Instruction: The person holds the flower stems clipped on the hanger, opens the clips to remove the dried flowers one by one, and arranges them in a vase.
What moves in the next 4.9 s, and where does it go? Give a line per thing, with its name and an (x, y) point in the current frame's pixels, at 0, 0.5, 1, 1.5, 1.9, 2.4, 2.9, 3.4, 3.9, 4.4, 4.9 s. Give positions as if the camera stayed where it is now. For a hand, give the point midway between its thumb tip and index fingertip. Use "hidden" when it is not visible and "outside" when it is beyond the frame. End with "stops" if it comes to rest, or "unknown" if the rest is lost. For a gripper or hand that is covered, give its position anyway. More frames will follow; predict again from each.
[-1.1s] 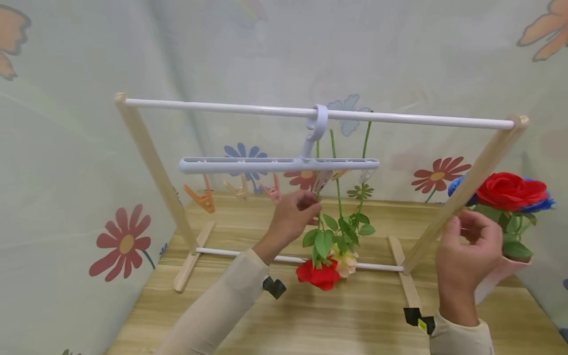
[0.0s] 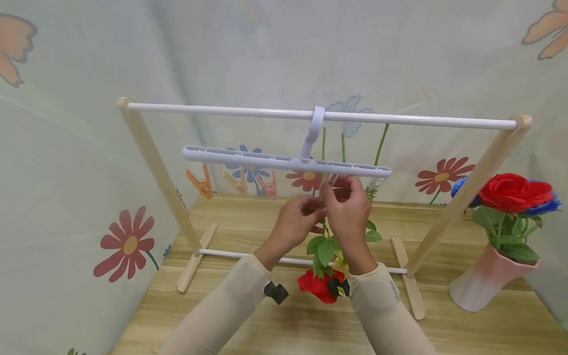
red rose: (323, 250) (322, 251) (320, 252) (320, 252) (319, 251) (310, 252) (282, 264) (261, 275) (253, 278) (249, 264) (234, 256)
left hand: (321, 208) (320, 208) (320, 209) (320, 209) (319, 209) (311, 212) (292, 228) (276, 237) (273, 247) (275, 241) (291, 237)
right hand: (323, 181) (320, 180) (321, 179) (322, 179) (322, 179) (322, 180) (324, 178) (325, 179) (337, 181) (338, 199) (310, 233)

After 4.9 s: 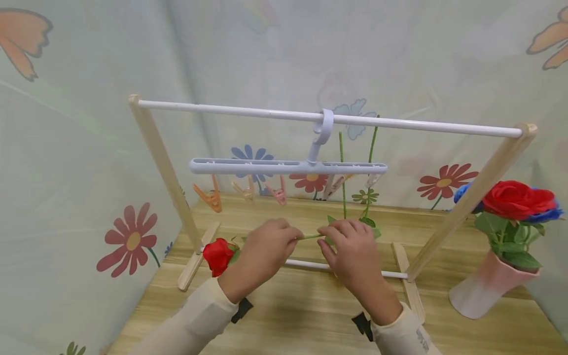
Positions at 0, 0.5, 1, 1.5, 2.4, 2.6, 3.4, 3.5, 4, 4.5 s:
red rose: (238, 254) (248, 247) (258, 242) (285, 230) (436, 184) (494, 169) outside outside (562, 211) (552, 223)
peach rose: (343, 212) (343, 212) (343, 212) (343, 212) (343, 212) (343, 212) (356, 237) (356, 239) (356, 244) (352, 250)
left hand: (294, 238) (305, 243) (313, 241) (333, 250) (329, 210) (337, 204) (341, 201) (342, 201) (344, 205) (343, 206)
right hand: (313, 234) (311, 242) (318, 244) (340, 236) (441, 221) (476, 219) (549, 210) (547, 212) (548, 223) unknown

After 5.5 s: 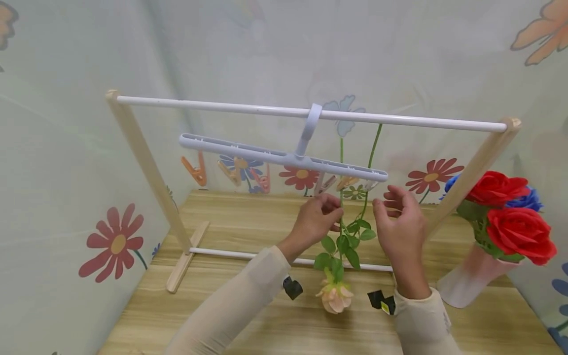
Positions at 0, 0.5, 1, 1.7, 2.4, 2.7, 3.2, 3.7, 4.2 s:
peach rose: (336, 260) (338, 266) (337, 268) (335, 268) (329, 271) (318, 273) (286, 275) (269, 273) (268, 267)
left hand: (336, 208) (339, 210) (341, 212) (340, 212) (333, 215) (324, 220) (302, 230) (290, 239) (295, 238)
right hand: (374, 192) (349, 187) (345, 185) (345, 184) (343, 183) (342, 184) (344, 182) (351, 184) (355, 195)

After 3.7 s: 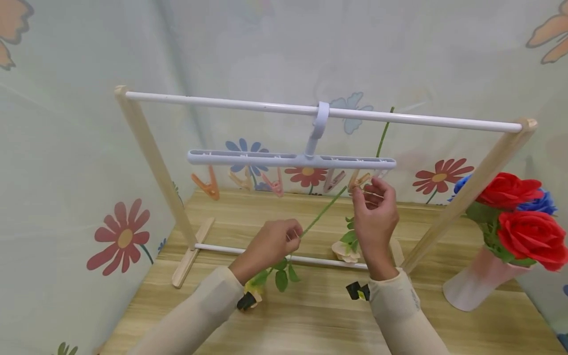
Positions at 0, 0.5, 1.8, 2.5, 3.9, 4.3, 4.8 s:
peach rose: (273, 271) (273, 265) (263, 229) (275, 224) (532, 186) outside outside
left hand: (294, 237) (299, 237) (316, 236) (320, 236) (329, 219) (344, 211) (353, 201)
right hand: (358, 183) (361, 194) (322, 239) (337, 240) (511, 237) (554, 227) (541, 229)

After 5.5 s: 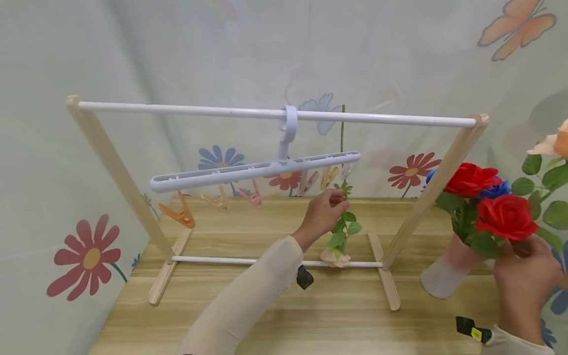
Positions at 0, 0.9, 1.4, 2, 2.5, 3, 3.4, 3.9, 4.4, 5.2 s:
peach rose: (549, 187) (534, 206) stops
pale cream rose: (343, 227) (346, 231) (344, 234) (348, 246) (345, 251) (345, 258) (343, 260) (340, 263) (311, 269) (295, 247)
pale blue clip hanger: (264, 170) (264, 170) (264, 170) (264, 170) (273, 163) (271, 165) (270, 165) (271, 165) (273, 163) (284, 163)
left hand: (340, 197) (346, 201) (347, 206) (350, 213) (350, 217) (350, 218) (347, 220) (343, 224) (325, 234) (307, 238)
right hand: (502, 237) (487, 216) (418, 202) (369, 185) (361, 181) (358, 180) (356, 180) (356, 180) (358, 180) (353, 193)

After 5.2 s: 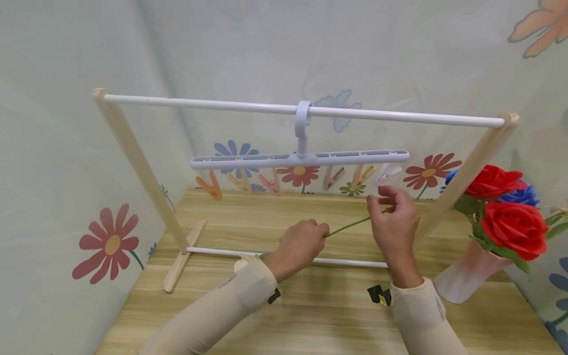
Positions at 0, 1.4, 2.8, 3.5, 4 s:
pale cream rose: (306, 244) (302, 222) (566, 192) outside outside
left hand: (319, 236) (345, 245) (445, 259) (472, 244) (470, 243)
right hand: (367, 192) (345, 249) (511, 206) (543, 192) (555, 191)

